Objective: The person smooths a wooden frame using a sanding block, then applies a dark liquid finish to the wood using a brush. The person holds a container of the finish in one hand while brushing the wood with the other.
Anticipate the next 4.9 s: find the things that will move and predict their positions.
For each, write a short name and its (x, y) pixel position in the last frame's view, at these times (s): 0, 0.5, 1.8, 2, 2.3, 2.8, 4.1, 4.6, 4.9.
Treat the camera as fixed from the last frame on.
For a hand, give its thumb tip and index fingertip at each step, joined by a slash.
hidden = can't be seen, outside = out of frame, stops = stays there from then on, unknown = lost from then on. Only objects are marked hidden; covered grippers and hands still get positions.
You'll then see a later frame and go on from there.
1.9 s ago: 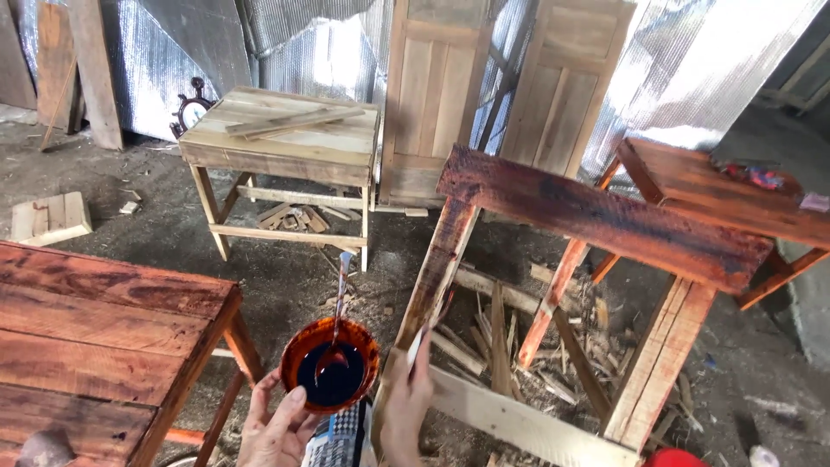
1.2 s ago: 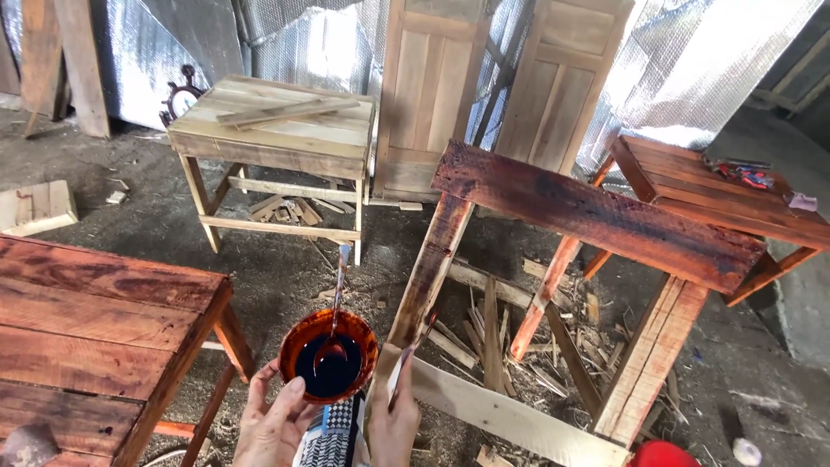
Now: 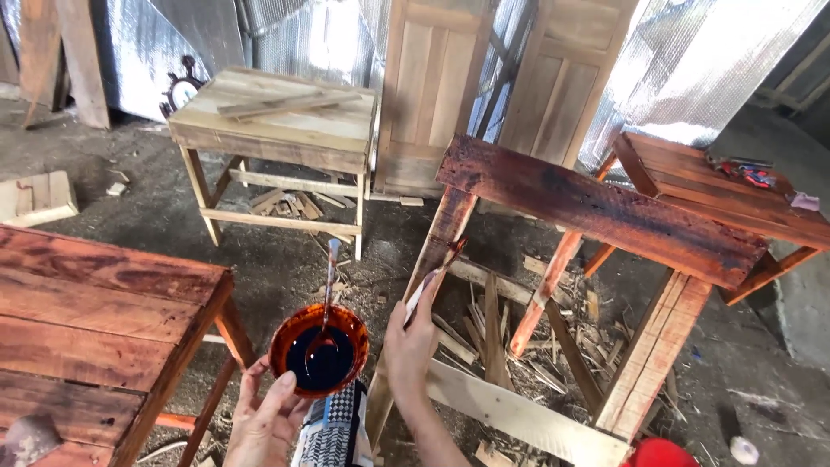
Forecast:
small white-handled brush: (433, 279) (434, 287) (436, 274) (453, 227) (442, 264) (422, 327) (437, 368) (488, 342) (456, 282)
left hand: (293, 371)/(267, 357) (301, 369)/(279, 356) (286, 365)/(263, 356) (286, 368)/(261, 359) (288, 366)/(265, 357) (294, 369)/(270, 356) (278, 376)/(256, 365) (286, 382)/(263, 367) (280, 384)/(257, 369)
right hand: (400, 308)/(439, 281) (408, 315)/(440, 287) (418, 292)/(448, 263) (433, 251)/(460, 223) (425, 277)/(453, 248) (404, 347)/(430, 319) (435, 405)/(446, 371) (481, 340)/(483, 342) (448, 277)/(439, 270)

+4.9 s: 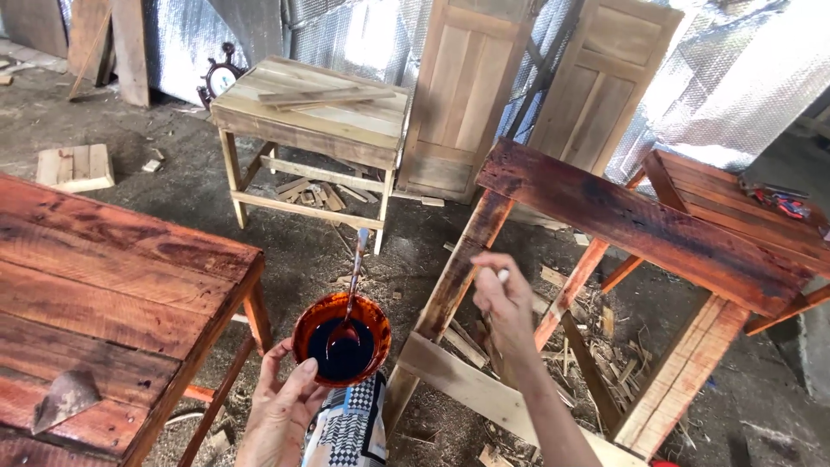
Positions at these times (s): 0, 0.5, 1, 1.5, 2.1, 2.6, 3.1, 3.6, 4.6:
orange bowl of dark stain with a spoon: (342, 340) (327, 341) (327, 339) (322, 334) (314, 335) (320, 337) (320, 336) (327, 330) (319, 327)
small white-handled brush: (488, 280) (438, 308) (436, 312) hidden hidden hidden hidden hidden hidden
left hand: (313, 362)/(291, 346) (300, 365)/(280, 347) (299, 362)/(278, 349) (293, 362)/(274, 349) (287, 362)/(265, 349) (291, 359)/(269, 345) (291, 359)/(268, 345) (299, 353)/(276, 342) (293, 347)/(268, 341)
right hand: (481, 275)/(472, 267) (430, 269)/(433, 294) (438, 248)/(429, 271) (443, 226)/(444, 249) (424, 251)/(425, 270) (436, 248)/(436, 270) (462, 228)/(461, 252) (429, 256)/(429, 279) (392, 244)/(389, 261)

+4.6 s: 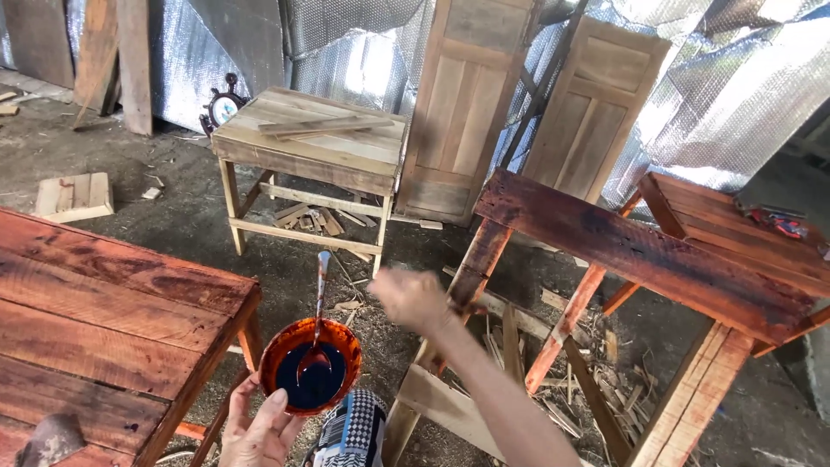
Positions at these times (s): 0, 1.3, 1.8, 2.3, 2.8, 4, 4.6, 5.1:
orange bowl of dark stain with a spoon: (310, 366) (300, 372) (314, 376) (320, 376) (323, 373) (328, 376) (315, 379) (318, 373)
small white-handled brush: hidden (509, 302) (498, 336) (471, 347) (473, 357) (485, 353) (475, 388) (517, 412)
left hand: (282, 389)/(257, 381) (271, 396)/(248, 383) (283, 398)/(261, 388) (290, 400)/(268, 389) stops
right hand: (386, 278)/(383, 294) (570, 259)/(565, 274) (543, 322)/(540, 321) (503, 362)/(501, 345) (522, 378)/(496, 356) (500, 357)/(495, 359) (494, 398)/(496, 397) (535, 422)/(535, 419)

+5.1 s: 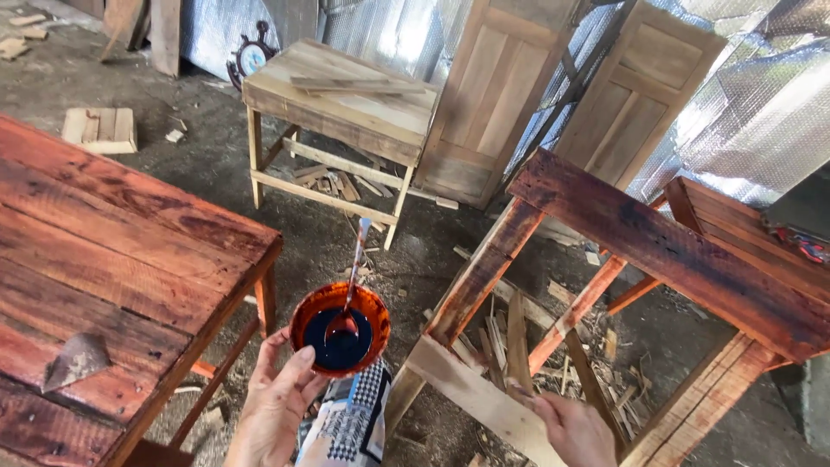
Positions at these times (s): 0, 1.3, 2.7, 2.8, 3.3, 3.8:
orange bowl of dark stain with a spoon: (340, 330) (342, 339) (361, 338) (360, 340) (367, 342) (372, 343)
small white-handled brush: (521, 392) (489, 342) (486, 347) (504, 330) (506, 315) (502, 326)
left hand: (310, 352)/(289, 340) (314, 355)/(295, 340) (330, 355)/(310, 338) (330, 356)/(310, 338) (335, 356)/(313, 340) (341, 357)/(319, 339)
right hand: (539, 403)/(538, 401) (494, 364)/(496, 363) (509, 350)/(503, 349) (524, 342)/(519, 338) (524, 327)/(519, 321) (517, 333)/(512, 328)

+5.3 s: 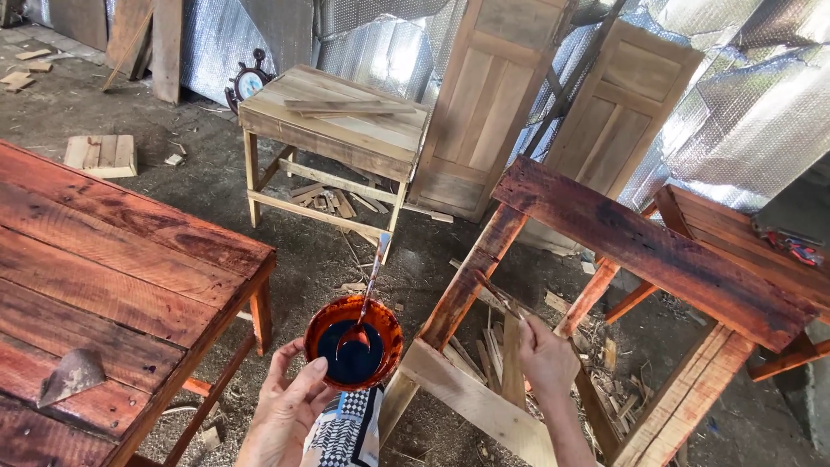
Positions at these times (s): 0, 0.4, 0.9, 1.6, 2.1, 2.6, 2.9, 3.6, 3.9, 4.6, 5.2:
orange bowl of dark stain with a spoon: (354, 342) (360, 343) (360, 349) (362, 347) (365, 348) (359, 338) (361, 338) (369, 337) (360, 337) (390, 338) (401, 343)
small white-handled brush: (508, 304) (498, 304) (544, 239) (544, 249) (543, 252) (562, 270) (538, 247) (509, 257) (500, 266) (469, 361) (465, 371)
left hand: (325, 358)/(305, 343) (330, 360)/(309, 346) (331, 365)/(310, 348) (333, 363)/(313, 346) (335, 362)/(316, 346) (333, 353)/(312, 339) (334, 354)/(314, 339) (342, 353)/(323, 339) (330, 351)/(313, 336) (367, 352)/(342, 329) (380, 357)/(354, 331)
right hand: (524, 326)/(513, 333) (513, 327)/(507, 329) (558, 260)/(555, 277) (561, 268)/(557, 285) (565, 272)/(561, 292) (580, 287)/(577, 300) (560, 271)/(555, 280) (532, 273)/(532, 291) (522, 283)/(526, 293) (498, 363)/(509, 374) (495, 375)/(508, 382)

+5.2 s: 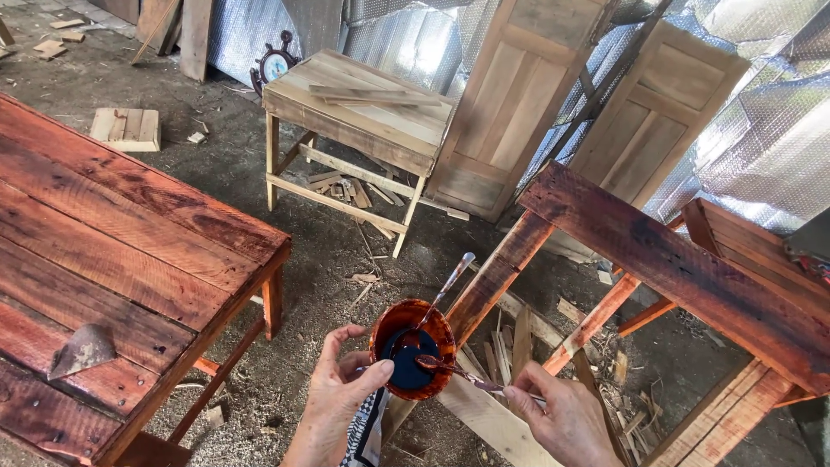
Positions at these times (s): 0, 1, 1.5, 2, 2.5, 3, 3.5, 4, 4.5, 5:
orange bowl of dark stain with a spoon: (412, 349) (429, 362) (431, 366) (428, 362) (414, 355) (401, 352) (399, 348) (397, 350) (380, 345) (378, 341)
small white-handled brush: (475, 381) (522, 402) (534, 409) (541, 408) (574, 313) (525, 314) (555, 307) (520, 319) (556, 246) (579, 265)
left hand: (389, 362)/(365, 332) (404, 367)/(384, 346) (408, 369)/(388, 347) (404, 366)/(384, 346) (388, 357)/(370, 341) (375, 356)/(357, 338) (373, 355)/(354, 337) (368, 356)/(349, 336) (353, 355)/(334, 334) (352, 352)/(334, 333)
right hand: (506, 389)/(519, 397) (558, 409)/(579, 421) (569, 418)/(588, 431) (577, 415)/(598, 429) (604, 341)/(598, 342) (549, 327)/(541, 331) (563, 314)/(555, 323) (535, 324)/(535, 341) (560, 260)/(577, 281) (577, 273)/(585, 291)

